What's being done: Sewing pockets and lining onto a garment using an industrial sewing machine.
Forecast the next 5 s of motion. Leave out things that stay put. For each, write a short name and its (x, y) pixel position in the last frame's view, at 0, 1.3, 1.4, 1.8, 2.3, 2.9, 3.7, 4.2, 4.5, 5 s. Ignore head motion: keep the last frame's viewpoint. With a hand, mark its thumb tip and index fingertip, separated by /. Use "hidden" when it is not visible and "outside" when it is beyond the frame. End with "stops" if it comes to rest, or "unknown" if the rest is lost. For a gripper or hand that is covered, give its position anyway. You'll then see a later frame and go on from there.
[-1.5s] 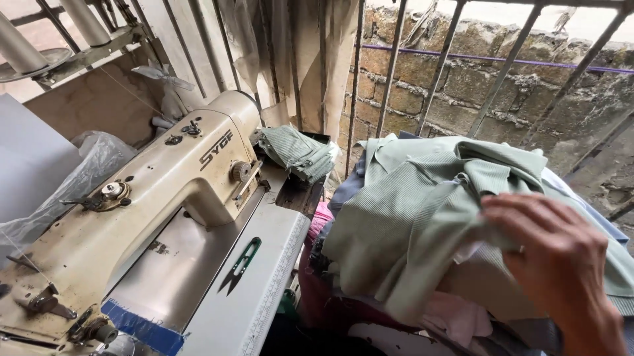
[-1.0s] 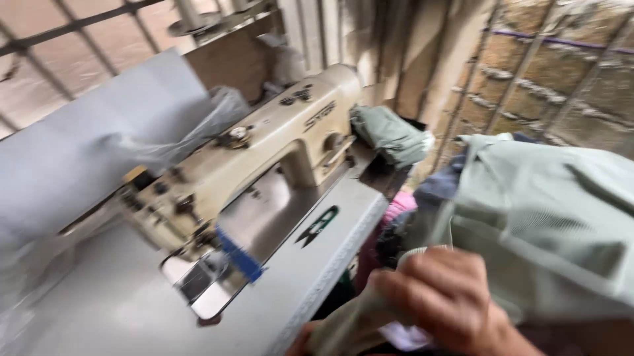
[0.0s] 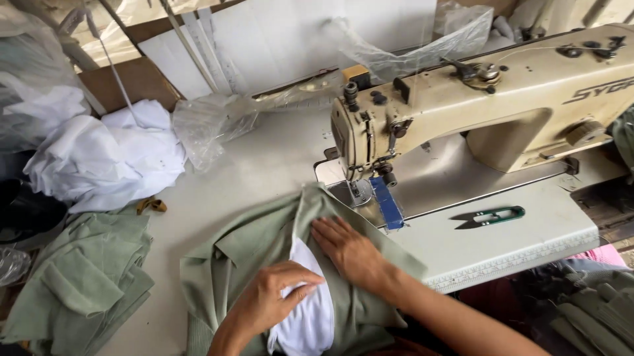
green ribbed garment with white pocket lining: (297, 272) (261, 279) (268, 304) (332, 303) (349, 300) (356, 296) (362, 290) (361, 286) (366, 288) (374, 271)
left hand: (312, 283)/(318, 276) (270, 254)/(258, 258) (248, 238)/(243, 234) (302, 222)/(313, 217) (321, 233)/(338, 230) (331, 218)/(339, 221) (331, 228)/(340, 218) (354, 215)/(349, 211) (353, 237)/(353, 210) (367, 217)/(359, 193)
right hand: (323, 249)/(310, 230) outside/(230, 317) unknown

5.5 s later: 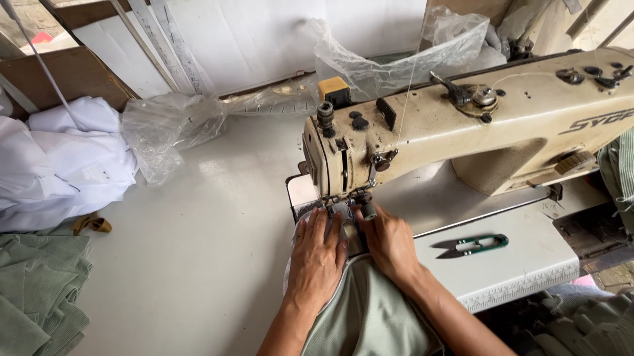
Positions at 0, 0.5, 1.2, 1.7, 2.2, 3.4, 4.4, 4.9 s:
green ribbed garment with white pocket lining: (362, 307) (364, 304) (362, 307) (354, 290) (355, 287) (352, 290) (306, 309) (298, 315)
left hand: (344, 241)/(338, 213) (346, 244)/(339, 218) (348, 265)/(338, 236) (335, 239)/(327, 217) (330, 234)/(322, 211) (332, 231)/(317, 206) (254, 266)/(243, 265) (251, 263)/(244, 269)
right hand: (360, 216)/(374, 231) (354, 206)/(363, 221) (371, 257)/(351, 243) (363, 230)/(344, 217) (361, 214)/(345, 216) (357, 227)/(363, 223) (437, 251)/(438, 245) (285, 234)/(299, 237)

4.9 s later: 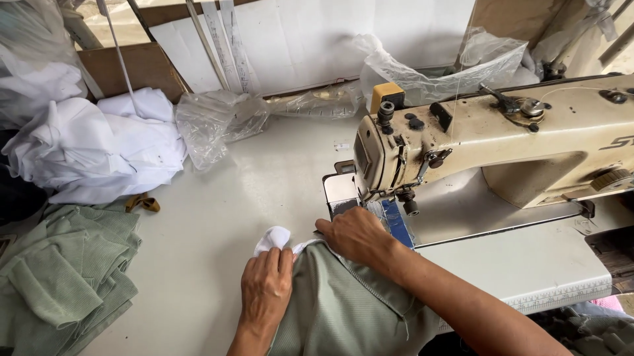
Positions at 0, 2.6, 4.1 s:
green ribbed garment with white pocket lining: (337, 305) (358, 336) (341, 255)
right hand: (323, 229)/(336, 233) (485, 241)/(486, 243) (397, 229)/(397, 212)

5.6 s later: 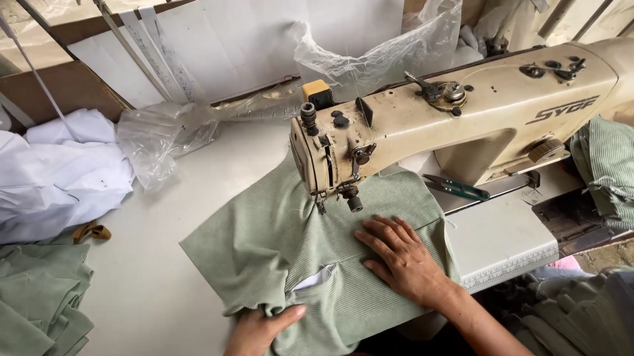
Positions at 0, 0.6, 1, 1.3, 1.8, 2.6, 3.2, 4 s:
left hand: (301, 304)/(286, 282) (152, 285)/(142, 266) (261, 218)/(255, 206) (318, 230)/(312, 217) (322, 223)/(320, 224) (300, 211)/(292, 211) (313, 214)/(310, 205) (294, 203)/(289, 198)
right hand: (363, 262)/(356, 232) (343, 295)/(330, 254) (344, 293)/(331, 254) (347, 230)/(343, 222) (345, 218)/(344, 206) (346, 217)/(343, 202) (343, 220)/(339, 206) (343, 219)/(343, 201)

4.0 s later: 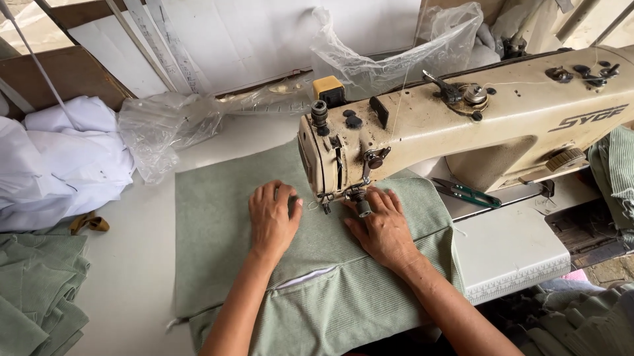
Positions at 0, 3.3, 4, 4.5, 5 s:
green ribbed rectangular pocket flap: hidden (369, 332) (334, 287) (329, 275) (327, 274)
left hand: (297, 202)/(292, 197) outside/(333, 344) (329, 233)/(323, 217) (324, 222)/(317, 211) (325, 224)/(317, 221)
right hand: (347, 221)/(348, 203) (403, 299)/(404, 292) outside/(354, 333) (354, 350)/(349, 316) (361, 333)/(346, 319)

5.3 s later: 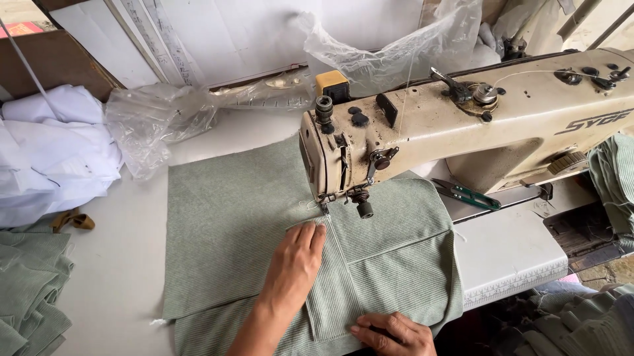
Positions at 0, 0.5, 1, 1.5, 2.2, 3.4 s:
green ribbed rectangular pocket flap: (328, 280) (331, 281) (329, 273) (329, 267) (321, 254) (308, 212)
left hand: (307, 251)/(321, 225) (341, 266)/(330, 234) (338, 254)/(332, 224) (335, 248)/(335, 220) (316, 266)/(335, 251) (310, 248)/(325, 231)
right hand: (363, 344)/(352, 327) (337, 240)/(327, 221) (340, 227)/(332, 206) (364, 225)/(366, 201) (349, 267)/(338, 237) (340, 260)/(334, 243)

